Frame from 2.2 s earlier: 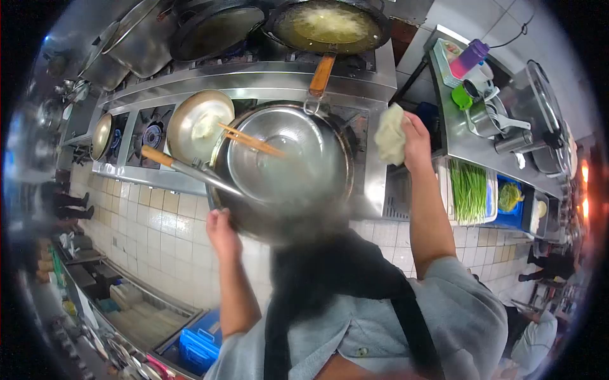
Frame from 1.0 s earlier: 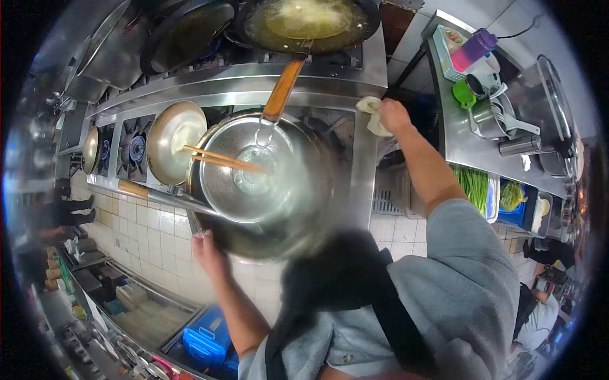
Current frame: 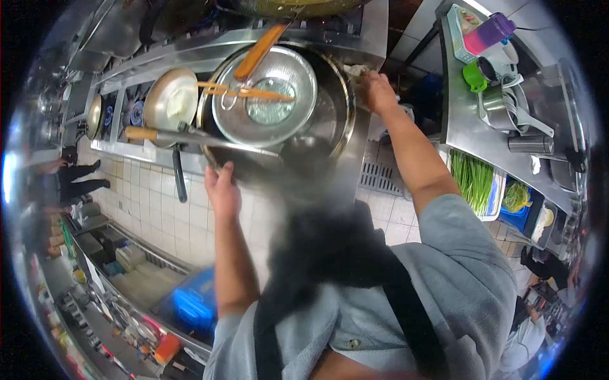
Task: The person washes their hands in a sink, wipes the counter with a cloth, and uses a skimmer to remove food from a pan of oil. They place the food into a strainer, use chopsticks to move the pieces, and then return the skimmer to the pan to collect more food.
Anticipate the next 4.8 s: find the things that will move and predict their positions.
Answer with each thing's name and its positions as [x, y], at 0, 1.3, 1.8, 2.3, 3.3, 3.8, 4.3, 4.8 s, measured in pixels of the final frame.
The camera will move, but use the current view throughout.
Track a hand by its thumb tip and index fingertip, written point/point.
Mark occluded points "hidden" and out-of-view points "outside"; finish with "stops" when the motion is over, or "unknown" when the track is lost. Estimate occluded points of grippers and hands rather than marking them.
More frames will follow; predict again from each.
pale yellow cloth: [357, 74] [243, 162] [162, 147] [147, 142] [146, 131] [149, 143] stops
left hand: [229, 162]/[226, 154] [168, 269]/[171, 269] [212, 290]/[212, 290] [160, 249]/[158, 246] [118, 183]/[121, 184] [127, 170]/[129, 166] [159, 200]/[165, 195] [195, 192]/[207, 184]
right hand: [365, 89]/[359, 78] [224, 181]/[222, 170] [150, 166]/[147, 159] [133, 154]/[131, 148] [124, 155]/[124, 144] [194, 271]/[196, 271] [205, 274]/[210, 272] [222, 292]/[225, 289]

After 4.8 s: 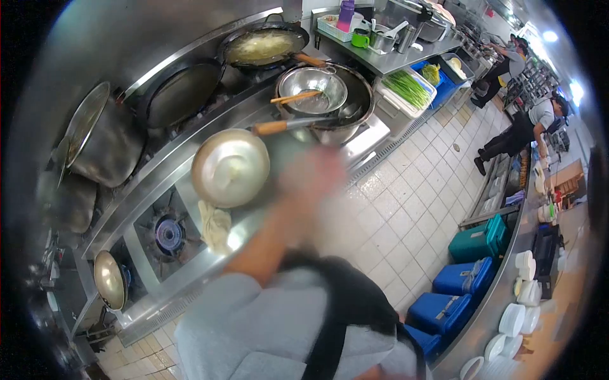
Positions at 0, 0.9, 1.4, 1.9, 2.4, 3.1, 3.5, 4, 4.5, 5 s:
left hand: [331, 169]/[331, 162] [316, 58]/[321, 61] [331, 61]/[334, 64] [355, 80]/[360, 78] [395, 264]/[391, 261] [344, 278]/[341, 278] [355, 279]/[351, 277] [353, 271]/[350, 271] [347, 276]/[344, 274] [352, 278]/[348, 277]
right hand: [389, 308]/[387, 305] [457, 226]/[456, 225] [429, 219]/[428, 220] [436, 153]/[432, 152] [429, 174]/[427, 172] [419, 196]/[418, 195] [415, 187]/[415, 188] [417, 190]/[415, 191] [423, 192]/[419, 191] [423, 193]/[423, 193]

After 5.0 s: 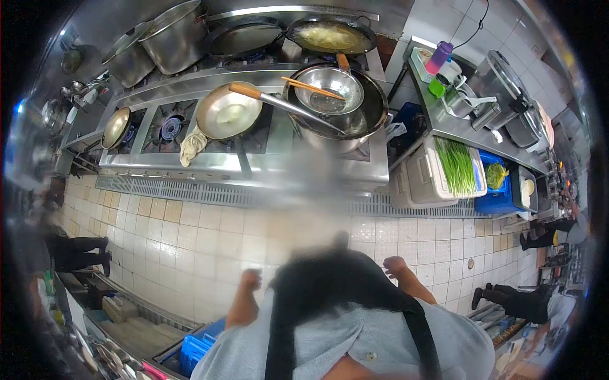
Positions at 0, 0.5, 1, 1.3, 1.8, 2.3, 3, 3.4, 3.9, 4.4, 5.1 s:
wire skimmer with wooden handle: [341, 53] [341, 53] [341, 53] [341, 53] [341, 53] [341, 53] [343, 51] [348, 47] [356, 45] [379, 39] [360, 47]
left hand: [260, 274]/[261, 270] [261, 266]/[261, 265] [262, 274]/[260, 269] [262, 273]/[260, 266] [261, 279]/[261, 272] [263, 262]/[262, 261] [269, 270]/[272, 269] [267, 258]/[269, 259] [271, 251]/[272, 253] [272, 252]/[273, 254] [275, 248]/[278, 251]
right hand: [384, 267]/[384, 267] [384, 259]/[382, 258] [390, 268]/[387, 263] [383, 266]/[383, 264] [383, 245]/[382, 242] [371, 135]/[363, 133] [342, 53]/[338, 60] [353, 58]/[353, 62] [358, 68]/[359, 66] [381, 69]/[384, 57] [366, 67]/[366, 65]

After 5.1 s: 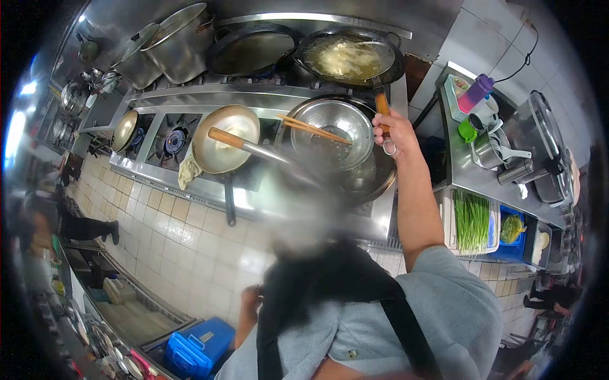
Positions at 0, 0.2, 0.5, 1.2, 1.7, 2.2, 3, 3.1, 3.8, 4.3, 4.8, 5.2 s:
wire skimmer with wooden handle: [376, 84] [370, 84] [368, 85] [375, 78] [396, 77] [396, 80] [361, 82] [362, 82] [379, 80] [406, 73] [392, 82] [367, 81]
right hand: [378, 115]/[379, 112] [377, 112]/[377, 111] [380, 114]/[379, 113] [379, 126]/[383, 105] [395, 124]/[400, 102] [393, 123]/[393, 111] [378, 103]/[376, 107] [380, 103]/[378, 107] [381, 112]/[383, 111] [401, 118]/[406, 100] [389, 114]/[390, 109] [374, 107]/[375, 107]

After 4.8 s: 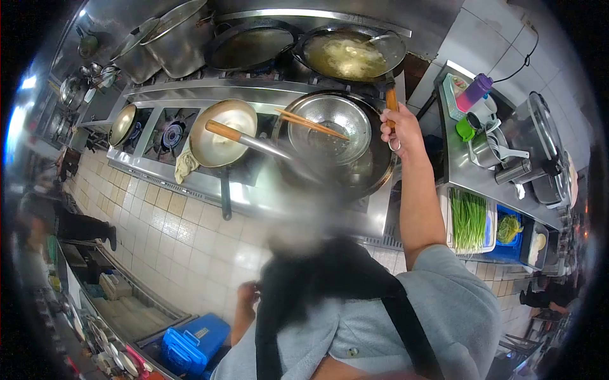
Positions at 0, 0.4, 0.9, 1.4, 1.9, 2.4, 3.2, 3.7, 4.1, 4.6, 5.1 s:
wire skimmer with wooden handle: [390, 78] [366, 77] [366, 81] [389, 74] [388, 79] [368, 82] [370, 81] [372, 76] [365, 79] [377, 76] [369, 77]
right hand: [386, 109]/[388, 104] [372, 102]/[373, 102] [379, 107]/[378, 106] [386, 113]/[386, 103] [383, 112]/[384, 106] [382, 96]/[381, 98] [389, 96]/[384, 97] [386, 90]/[383, 90] [383, 94]/[379, 95] [384, 95]/[383, 97] [374, 102]/[374, 101]

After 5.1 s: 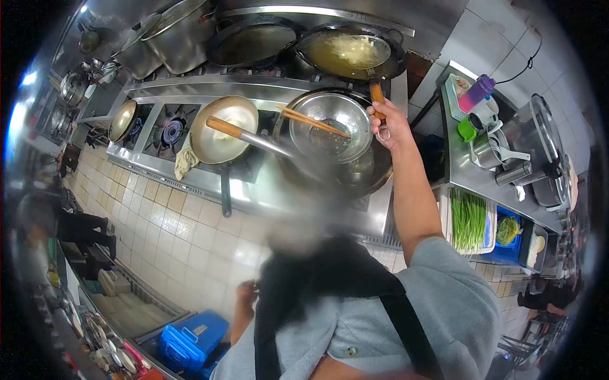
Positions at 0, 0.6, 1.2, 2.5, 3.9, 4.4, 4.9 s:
pale yellow cloth: [186, 161] [186, 161] [186, 161] [186, 161] [186, 161] [185, 163] [255, 84]
wire skimmer with wooden handle: [372, 75] [374, 79] [391, 79] [366, 80] [354, 77] stops
left hand: [255, 280]/[256, 279] [254, 278]/[257, 280] [254, 279]/[256, 278] [255, 281]/[257, 282] [197, 299]/[198, 298] [189, 287]/[187, 282] [167, 255]/[169, 255]
right hand: [377, 101]/[377, 100] [390, 116]/[384, 105] [396, 127]/[398, 108] [379, 98]/[377, 99] [171, 199]/[171, 185] [181, 157]/[185, 155] [258, 83]/[263, 75]

